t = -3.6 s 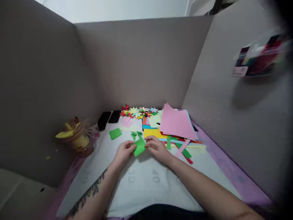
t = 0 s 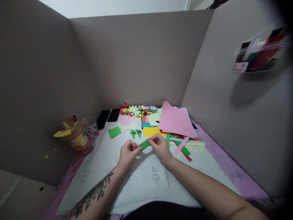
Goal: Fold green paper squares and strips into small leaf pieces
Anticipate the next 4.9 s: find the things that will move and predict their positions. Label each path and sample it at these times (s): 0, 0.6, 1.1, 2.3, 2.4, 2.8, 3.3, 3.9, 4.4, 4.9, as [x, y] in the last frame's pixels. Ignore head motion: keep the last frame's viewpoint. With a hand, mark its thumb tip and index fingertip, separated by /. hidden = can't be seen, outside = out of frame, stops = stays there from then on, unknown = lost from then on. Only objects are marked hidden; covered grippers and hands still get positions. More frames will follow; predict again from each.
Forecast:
left hand: [141, 148]/[136, 148] [141, 148]/[135, 148] [142, 148]/[136, 146] [140, 148]/[135, 145] [139, 147]/[135, 145] [135, 145]/[136, 141] [134, 149]/[143, 147] [134, 149]/[142, 146] [133, 150]/[141, 145] [133, 153]/[140, 140]
right hand: [149, 140]/[152, 141] [149, 140]/[152, 141] [149, 140]/[152, 141] [144, 148]/[140, 145] [145, 147]/[141, 144] [147, 146]/[145, 143] [146, 146]/[144, 140] [142, 152]/[136, 153] [156, 146]/[152, 149] [150, 148]/[145, 150]

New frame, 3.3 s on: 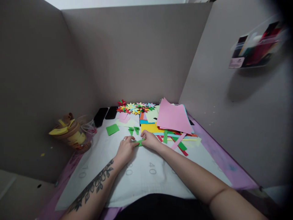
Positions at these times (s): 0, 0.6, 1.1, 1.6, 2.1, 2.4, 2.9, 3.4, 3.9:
green paper square: [139, 143] [140, 144] [140, 144] [140, 146] [141, 149] [138, 146] stops
left hand: [132, 146]/[140, 144] [131, 146]/[140, 143] [131, 146]/[139, 142] [131, 149]/[138, 137] [138, 146]/[140, 139] [134, 144]/[135, 136] [134, 150]/[139, 150] [133, 156]/[140, 155] [134, 155]/[141, 155]
right hand: [144, 142]/[141, 137] [140, 149]/[133, 150] [153, 143]/[149, 145] [148, 144]/[143, 146] [144, 143]/[139, 144] [143, 145]/[139, 147] [145, 146]/[141, 149] [142, 146]/[141, 147] [141, 144]/[141, 146]

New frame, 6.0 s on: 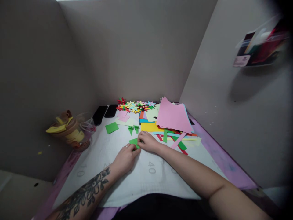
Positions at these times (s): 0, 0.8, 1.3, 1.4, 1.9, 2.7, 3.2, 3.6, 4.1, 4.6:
right hand: [139, 143]/[139, 143] [140, 143]/[141, 140] [140, 145]/[140, 141] [141, 143]/[140, 141] [141, 142]/[140, 141] [140, 150]/[134, 151] [140, 151]/[134, 152] [141, 150]/[133, 151] [140, 151]/[133, 152] [139, 150]/[129, 151]

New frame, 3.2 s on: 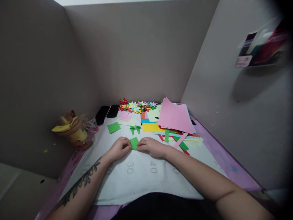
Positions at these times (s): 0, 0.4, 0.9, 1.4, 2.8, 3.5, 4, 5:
green paper square: [134, 143] [135, 143] [134, 142] [134, 142] [134, 144] [143, 148] [138, 141] [139, 144]
left hand: [131, 146]/[131, 149] [131, 145]/[132, 147] [131, 145]/[131, 147] [131, 144]/[131, 144] [127, 143]/[130, 144] [135, 144]/[136, 144] [133, 142]/[135, 141] [134, 153]/[142, 151]
right hand: [142, 151]/[136, 151] [143, 150]/[135, 151] [141, 150]/[135, 152] [140, 150]/[131, 150] [143, 147]/[140, 150] [142, 142]/[142, 138] [140, 143]/[139, 139] [143, 147]/[140, 146]

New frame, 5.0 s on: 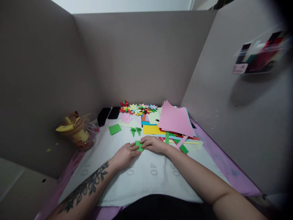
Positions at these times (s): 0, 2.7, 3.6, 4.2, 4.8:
right hand: [144, 148]/[141, 148] [140, 141]/[141, 143] [146, 145]/[140, 147] [145, 144]/[142, 145] [145, 150]/[138, 150]

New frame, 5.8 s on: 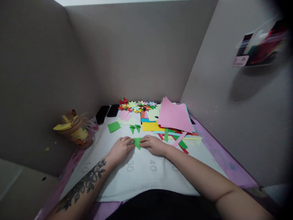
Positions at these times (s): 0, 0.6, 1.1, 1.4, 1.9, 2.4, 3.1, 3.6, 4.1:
left hand: [131, 148]/[136, 147] [134, 147]/[136, 147] [134, 145]/[135, 147] [135, 143]/[134, 146] [135, 143]/[135, 144] [135, 143]/[135, 144] [131, 139]/[130, 138] stops
right hand: [145, 146]/[138, 147] [143, 147]/[136, 147] [141, 152]/[137, 152] [143, 151]/[139, 153] [144, 150]/[138, 153] [143, 152]/[139, 154] stops

